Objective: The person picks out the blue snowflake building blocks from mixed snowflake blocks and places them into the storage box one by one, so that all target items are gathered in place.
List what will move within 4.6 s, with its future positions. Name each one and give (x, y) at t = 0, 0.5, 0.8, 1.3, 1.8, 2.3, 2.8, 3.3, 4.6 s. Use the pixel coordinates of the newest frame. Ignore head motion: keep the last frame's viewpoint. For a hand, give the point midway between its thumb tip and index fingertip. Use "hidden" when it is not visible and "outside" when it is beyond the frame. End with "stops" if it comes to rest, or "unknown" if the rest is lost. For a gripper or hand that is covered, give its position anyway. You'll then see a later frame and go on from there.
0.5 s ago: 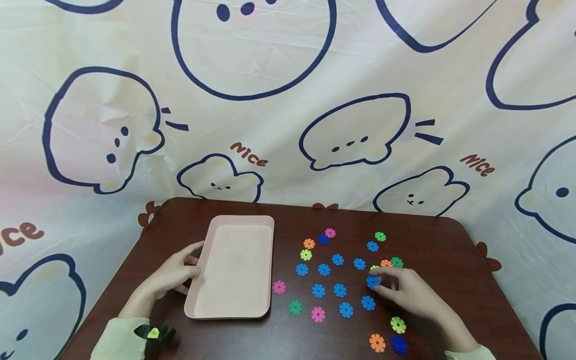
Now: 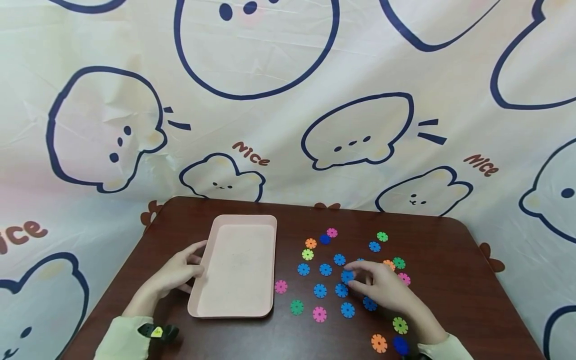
pale pink plastic tray: (236, 265) (244, 264) (248, 263) stops
blue snowflake block: (347, 277) (322, 272) (300, 272) (261, 278) (241, 287) stops
left hand: (199, 256) (207, 255) (211, 254) stops
right hand: (340, 278) (314, 272) (292, 272) (253, 280) (233, 287) (234, 287) (243, 283) (269, 271) (298, 270)

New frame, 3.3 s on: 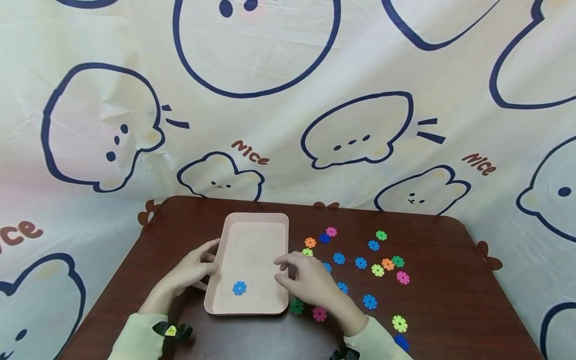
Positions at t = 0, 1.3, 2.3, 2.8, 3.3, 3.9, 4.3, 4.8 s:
blue snowflake block: (303, 268) (303, 268) (300, 270) (299, 270) (297, 265) (276, 261) (257, 264) (245, 273)
right hand: (269, 271) (297, 269) (295, 270) (294, 268) (292, 264) (271, 261) (252, 264) (238, 271)

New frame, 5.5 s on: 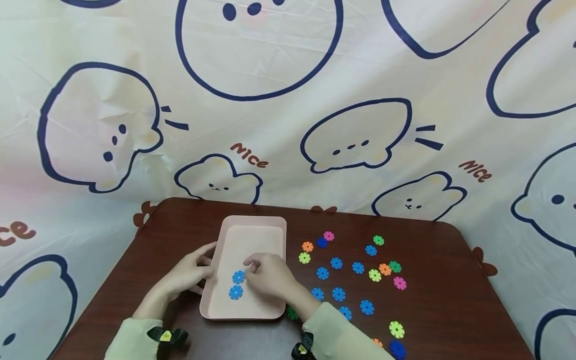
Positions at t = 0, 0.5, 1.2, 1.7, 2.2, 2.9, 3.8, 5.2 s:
blue snowflake block: (322, 273) (322, 273) (322, 273) (322, 273) (322, 273) (320, 272) (310, 265) (247, 262)
right hand: (240, 269) (261, 260) (303, 261) (315, 270) (316, 274) (314, 273) (303, 264) (241, 261)

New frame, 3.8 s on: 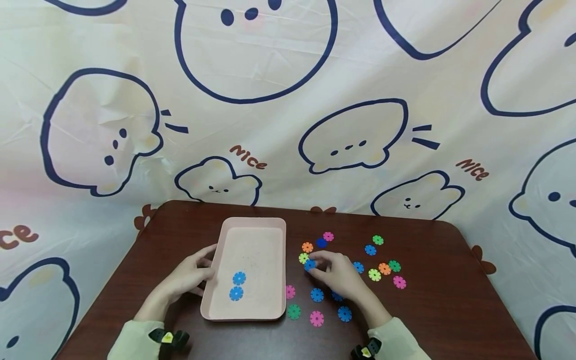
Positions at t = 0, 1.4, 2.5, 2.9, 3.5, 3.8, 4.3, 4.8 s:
blue snowflake block: (310, 265) (247, 263) (242, 265) stops
right hand: (303, 265) (241, 262) (253, 254) (274, 251) (312, 254) (324, 257) (331, 263) (331, 264)

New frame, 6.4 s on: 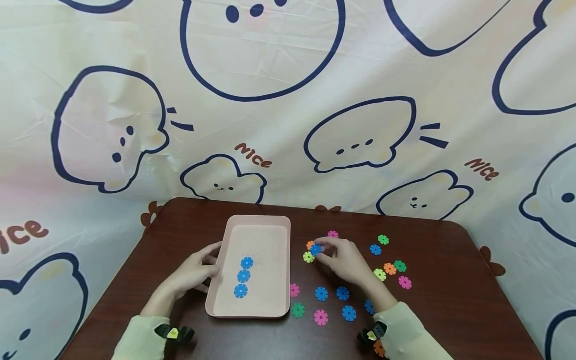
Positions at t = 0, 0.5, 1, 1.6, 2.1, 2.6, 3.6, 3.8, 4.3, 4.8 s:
blue snowflake block: (317, 250) (287, 246) (259, 246) (251, 250) stops
right hand: (309, 251) (281, 245) (253, 245) (245, 247) (244, 248) (250, 241) (296, 244) (302, 250) (308, 274) (314, 291)

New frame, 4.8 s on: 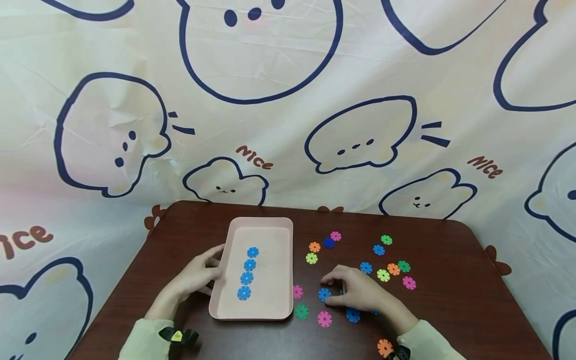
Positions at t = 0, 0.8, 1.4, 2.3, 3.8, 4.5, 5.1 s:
blue snowflake block: (324, 295) (324, 296) (323, 296) (322, 286) (273, 242) (258, 238) (256, 240)
right hand: (317, 292) (317, 296) (317, 297) (315, 286) (266, 242) (252, 236) (250, 238)

